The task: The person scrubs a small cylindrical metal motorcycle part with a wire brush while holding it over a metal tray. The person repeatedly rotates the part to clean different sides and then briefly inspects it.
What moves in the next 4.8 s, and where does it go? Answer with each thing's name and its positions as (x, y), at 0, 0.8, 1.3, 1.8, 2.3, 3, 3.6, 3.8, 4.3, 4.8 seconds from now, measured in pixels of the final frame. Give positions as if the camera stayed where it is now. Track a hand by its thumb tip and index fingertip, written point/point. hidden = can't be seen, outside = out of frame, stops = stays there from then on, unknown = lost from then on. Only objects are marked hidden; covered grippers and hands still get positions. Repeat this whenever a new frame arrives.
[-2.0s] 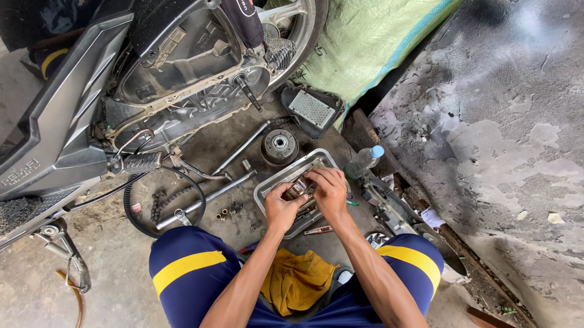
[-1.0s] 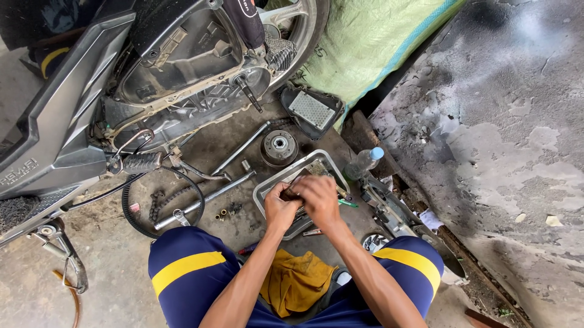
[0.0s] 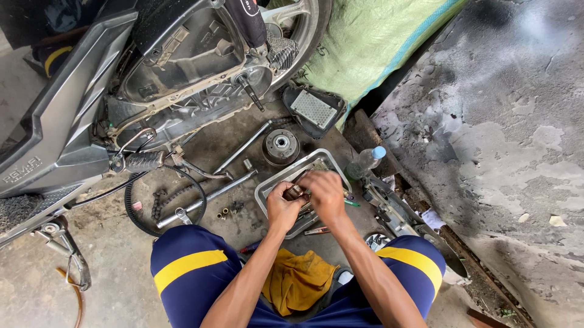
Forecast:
brown abrasive scrubbing strip: (302, 185) (292, 194) (299, 189) (307, 177) (305, 177) (299, 192) (296, 193) (307, 182) (305, 174) (304, 182)
left hand: (306, 200)/(300, 193) (302, 198)/(300, 191) (303, 200)/(299, 191) (304, 197)/(299, 189) (305, 197)/(299, 188) (302, 198)/(299, 189) (303, 198)/(298, 188) (305, 196)/(298, 188) (305, 197)/(299, 187) (288, 182)/(295, 189)
right hand: (321, 187)/(301, 184) (304, 191)/(290, 191) (315, 189)/(297, 187) (322, 183)/(305, 180) (322, 186)/(304, 183) (313, 193)/(296, 192) (311, 194)/(294, 195) (321, 184)/(304, 181) (322, 181)/(306, 180) (319, 188)/(302, 183)

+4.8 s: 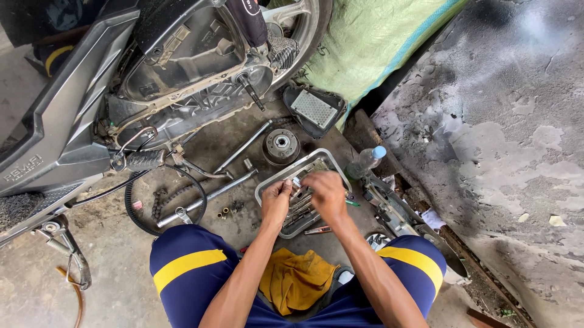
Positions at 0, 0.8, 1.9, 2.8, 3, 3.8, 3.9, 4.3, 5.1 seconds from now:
brown abrasive scrubbing strip: (305, 182) hidden hidden (292, 172) (300, 171) (304, 172) (296, 179) (305, 172) (299, 176)
right hand: (320, 189)/(303, 183) (315, 195)/(295, 193) (312, 195)/(294, 192) (296, 195)/(288, 183) (302, 190)/(295, 177) (309, 182)/(304, 173) (297, 193)/(291, 186) (311, 180)/(304, 173) (304, 183)/(298, 181)

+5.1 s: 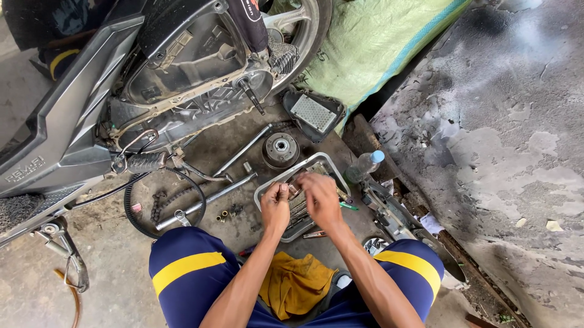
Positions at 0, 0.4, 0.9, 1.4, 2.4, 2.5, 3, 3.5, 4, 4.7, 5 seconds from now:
brown abrasive scrubbing strip: (298, 179) (301, 176) (302, 175) (297, 180) (304, 177) (294, 189) (295, 186) (303, 180) (290, 194) stops
left hand: (285, 186)/(290, 198) (283, 187)/(291, 195) (285, 186)/(291, 196) (286, 187)/(292, 197) (278, 180)/(293, 190) (277, 179)/(292, 190) (274, 178)/(292, 189) stops
right hand: (303, 186)/(297, 183) (305, 186)/(299, 180) (307, 181)/(302, 175) (306, 186)/(297, 186) (320, 183)/(305, 180) (310, 197)/(290, 196) (311, 191)/(292, 192) (317, 186)/(303, 187) (300, 199)/(287, 203) (304, 196)/(289, 202) (299, 200)/(286, 204)

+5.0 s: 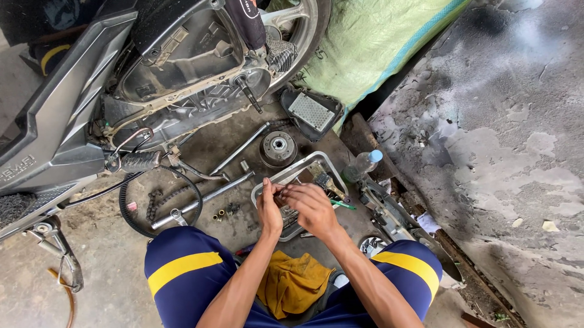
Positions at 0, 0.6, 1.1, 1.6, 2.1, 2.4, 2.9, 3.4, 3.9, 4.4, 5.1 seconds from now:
brown abrasive scrubbing strip: (285, 195) (299, 180) (284, 194) (291, 187) (299, 179) (291, 187) (299, 183) (286, 196) (300, 182) (294, 189) (299, 184)
right hand: (297, 200)/(284, 204) (314, 182)/(298, 181) (298, 202)/(279, 203) (305, 193)/(287, 193) (315, 185)/(299, 182) (304, 192)/(286, 193) (316, 187)/(301, 189) (297, 202)/(286, 209) (315, 183)/(301, 188) (302, 196)/(293, 196) (315, 187)/(301, 192)

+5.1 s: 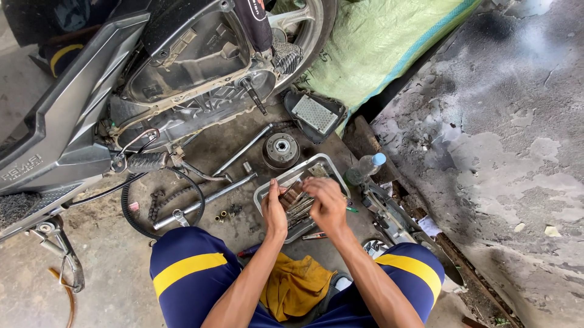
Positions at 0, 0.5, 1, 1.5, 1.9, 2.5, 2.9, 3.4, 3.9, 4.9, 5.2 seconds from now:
brown abrasive scrubbing strip: (302, 186) (290, 198) (307, 180) (293, 196) (297, 193) (301, 188) (292, 198) (303, 185) (298, 191) (305, 183) (307, 181)
right hand: (318, 190)/(304, 195) (303, 205)/(289, 209) (323, 183)/(308, 184) (306, 204)/(291, 207) (310, 198)/(296, 203) (316, 194)/(299, 196) (299, 206)/(289, 208) (319, 188)/(304, 191) (312, 196)/(295, 198) (319, 190)/(305, 191) (320, 185)/(307, 183)

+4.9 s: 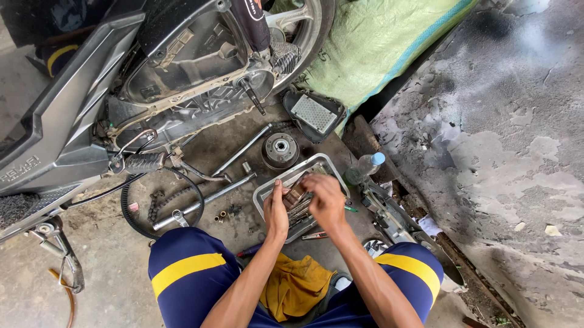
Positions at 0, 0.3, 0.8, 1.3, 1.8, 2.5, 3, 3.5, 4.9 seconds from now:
cylindrical metal clutch part: (293, 195) (295, 195) (289, 197) (294, 195) (289, 196) (289, 197) (292, 194) (292, 195) (298, 162)
brown abrasive scrubbing strip: (304, 183) (306, 181) (292, 197) (306, 183) (292, 195) (295, 195) (303, 179) (328, 172) (321, 135)
left hand: (281, 181)/(294, 194) (280, 181)/(292, 194) (281, 181)/(295, 194) (280, 182)/(293, 195) (279, 181)/(293, 193) (276, 182)/(289, 194) (278, 182)/(290, 194) (274, 183)/(286, 196) (306, 177)/(293, 165)
right hand: (318, 190)/(304, 191) (319, 185)/(306, 183) (302, 201)/(287, 205) (321, 188)/(306, 188) (306, 203)/(292, 207) (310, 203)/(294, 206) (321, 190)/(306, 191) (336, 172)/(326, 169) (327, 134)/(322, 127)

